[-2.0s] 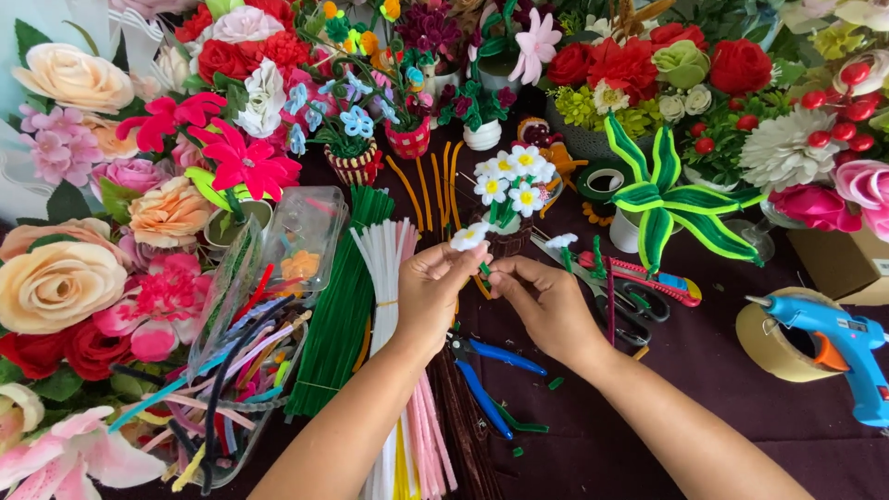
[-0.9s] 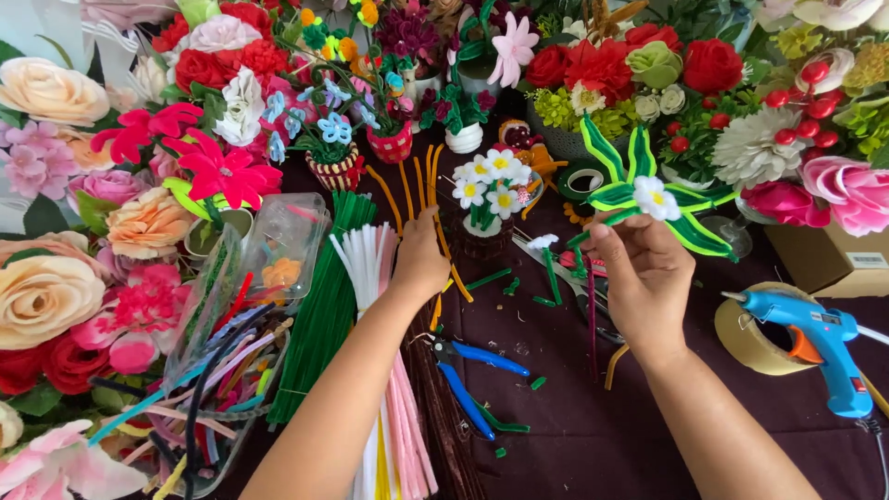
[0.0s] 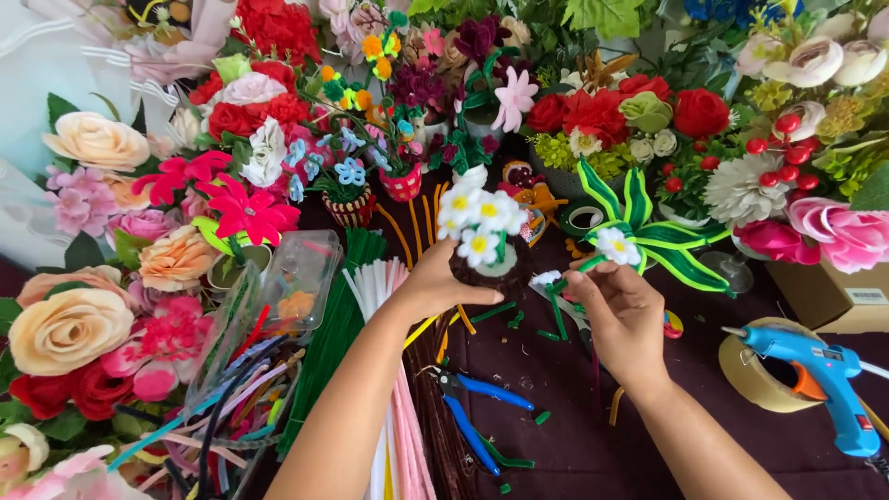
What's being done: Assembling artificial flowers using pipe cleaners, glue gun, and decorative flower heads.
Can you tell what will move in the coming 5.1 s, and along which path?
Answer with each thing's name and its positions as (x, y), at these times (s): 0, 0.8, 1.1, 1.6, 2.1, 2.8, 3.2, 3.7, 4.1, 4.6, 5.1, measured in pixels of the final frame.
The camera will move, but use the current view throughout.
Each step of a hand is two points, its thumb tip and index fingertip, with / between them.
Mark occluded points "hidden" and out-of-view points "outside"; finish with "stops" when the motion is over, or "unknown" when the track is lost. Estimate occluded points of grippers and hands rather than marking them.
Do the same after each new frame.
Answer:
white pipe-cleaner daisy with green stem: (615, 249) (645, 236) (646, 238) (562, 242) (584, 253) (554, 263) (543, 276) (528, 278) stops
small brown pot of white daisies: (482, 239) (508, 268) (445, 214) (436, 229) (478, 268) (497, 271) stops
left hand: (500, 299)/(481, 233) (510, 332)/(490, 277) (481, 262)/(463, 223) (474, 287)/(474, 236) (507, 312)/(486, 256) (506, 287)/(491, 255) (498, 284)/(490, 254) stops
right hand: (572, 279)/(577, 280) (596, 260)/(602, 266) (593, 260)/(597, 267) (528, 265)/(523, 268) (538, 270)/(541, 262) (524, 283)/(523, 283) (519, 286)/(521, 283) (511, 291)/(523, 295) stops

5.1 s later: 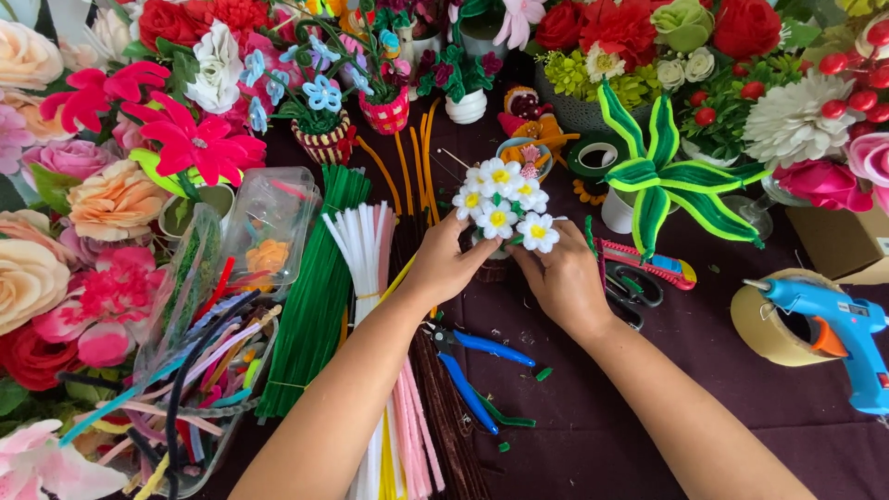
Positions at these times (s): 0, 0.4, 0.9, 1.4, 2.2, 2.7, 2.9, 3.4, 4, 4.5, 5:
white pipe-cleaner daisy with green stem: (536, 232) (533, 236) (529, 233) (530, 233) (528, 232) (528, 231) (502, 252) stops
white pipe-cleaner daisy with green stem: hidden hidden hidden hidden hidden hidden hidden (545, 226) (563, 213) (532, 231) (539, 238)
right hand: (515, 245)/(523, 241) (508, 245)/(523, 244) (508, 244)/(524, 238) (510, 245)/(521, 240) (503, 244)/(514, 241) (507, 242)/(511, 239) (559, 236)/(550, 226) (551, 268)/(562, 268) (529, 239)/(529, 238) (517, 250)/(529, 250) (512, 255)/(530, 254)

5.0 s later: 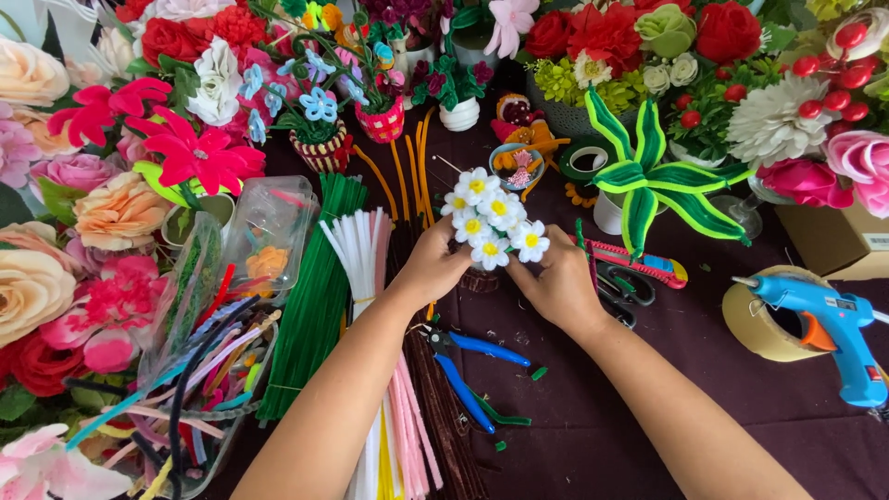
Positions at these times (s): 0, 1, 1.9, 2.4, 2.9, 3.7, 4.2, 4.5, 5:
left hand: (485, 239)/(492, 211) (487, 240)/(491, 215) (488, 240)/(491, 214) (490, 244)/(492, 212) (496, 249)/(486, 202) (484, 248)/(491, 234) (487, 241)/(494, 246) (489, 239)/(492, 254) (490, 238)/(491, 256)
right hand: (506, 258)/(523, 256) (499, 261)/(516, 257) (576, 233)/(548, 213) (526, 223)/(522, 217) (509, 226)/(510, 204) (534, 211)/(510, 202) (523, 263)/(514, 238) (507, 251)/(510, 248) (508, 252)/(515, 249)

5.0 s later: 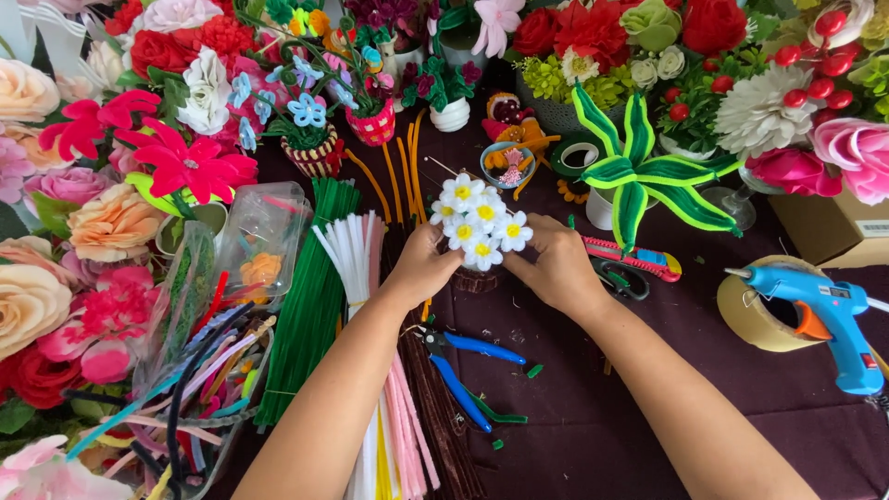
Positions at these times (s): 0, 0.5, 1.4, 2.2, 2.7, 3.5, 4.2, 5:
small brown pot of white daisies: (476, 237) (478, 238) (480, 240) (480, 241) (482, 242) (493, 221) (491, 218) (485, 218)
left hand: (478, 238)/(480, 255) (475, 245)/(475, 259) (469, 252)/(473, 259) (474, 250)/(479, 250) (478, 253)/(480, 220) (468, 244)/(464, 212) (484, 242)/(472, 219) (467, 223)/(471, 212)
right hand: (498, 250)/(505, 247) (490, 251)/(496, 239) (493, 251)/(498, 244) (497, 254)/(495, 244) (506, 293)/(508, 230) (480, 273)/(504, 230) (486, 270)/(512, 231) (495, 249)/(524, 242)

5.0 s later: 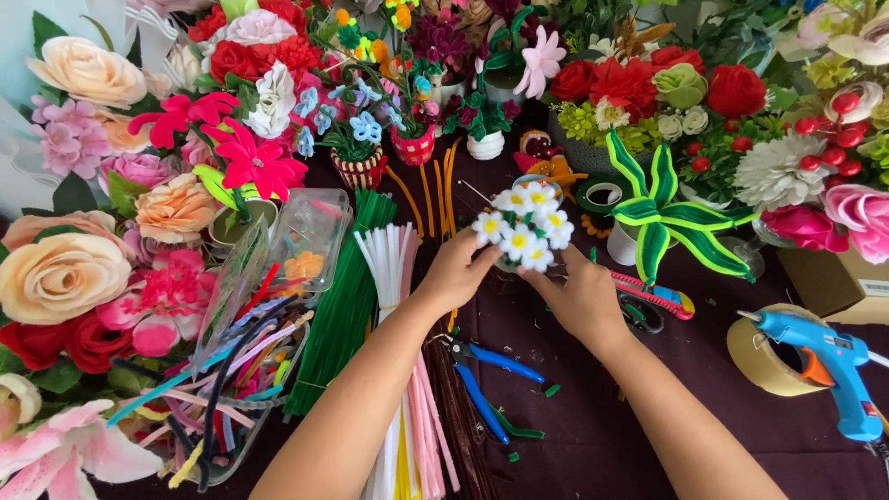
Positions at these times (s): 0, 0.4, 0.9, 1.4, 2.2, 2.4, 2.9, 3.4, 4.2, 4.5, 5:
yellow pipe cleaner: hidden hidden hidden (421, 302) (387, 321) (379, 321) (380, 317) (386, 312) (393, 324) (399, 334) (443, 371)
white pipe cleaner: hidden hidden hidden hidden hidden hidden (383, 411) (385, 409) (533, 297) (478, 236) (577, 197)
left hand: (504, 242)/(506, 233) (503, 242)/(501, 237) (502, 247)/(505, 234) (444, 252)/(451, 247) (404, 287)/(403, 282) (404, 280)/(403, 278) (407, 285)/(406, 284) (407, 284)/(403, 287) (394, 234)/(427, 275) (431, 310)/(448, 299) (429, 274)/(451, 306)
right hand: (525, 270)/(552, 267) (527, 271)/(544, 272) (525, 285)/(550, 274) (509, 273)/(548, 255) (403, 380)/(394, 383) (389, 397)/(385, 406) (384, 418)/(389, 426) (398, 412)/(388, 419) (527, 307)/(523, 295) (477, 239)/(469, 238) (754, 223)/(703, 203)

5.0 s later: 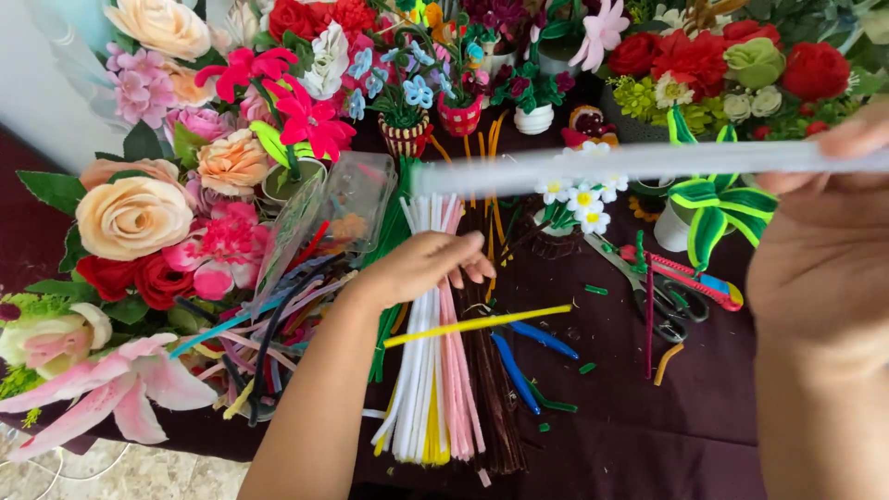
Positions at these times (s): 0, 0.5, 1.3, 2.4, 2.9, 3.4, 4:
white pipe cleaner: (653, 161) (480, 253) (540, 268) (482, 218) (517, 236) (503, 206) (503, 205)
left hand: (477, 239)/(494, 275) (484, 231)/(490, 236) (516, 216)/(525, 191) (489, 209)/(491, 185) (527, 237)/(529, 212) (526, 238)/(530, 212) (521, 233)/(527, 212)
right hand: (859, 191)/(795, 172) (501, 307)/(490, 306) (559, 350)/(556, 335) (564, 261)/(567, 248) (527, 309)/(519, 303) (535, 280)/(531, 279) (534, 282)/(528, 290)

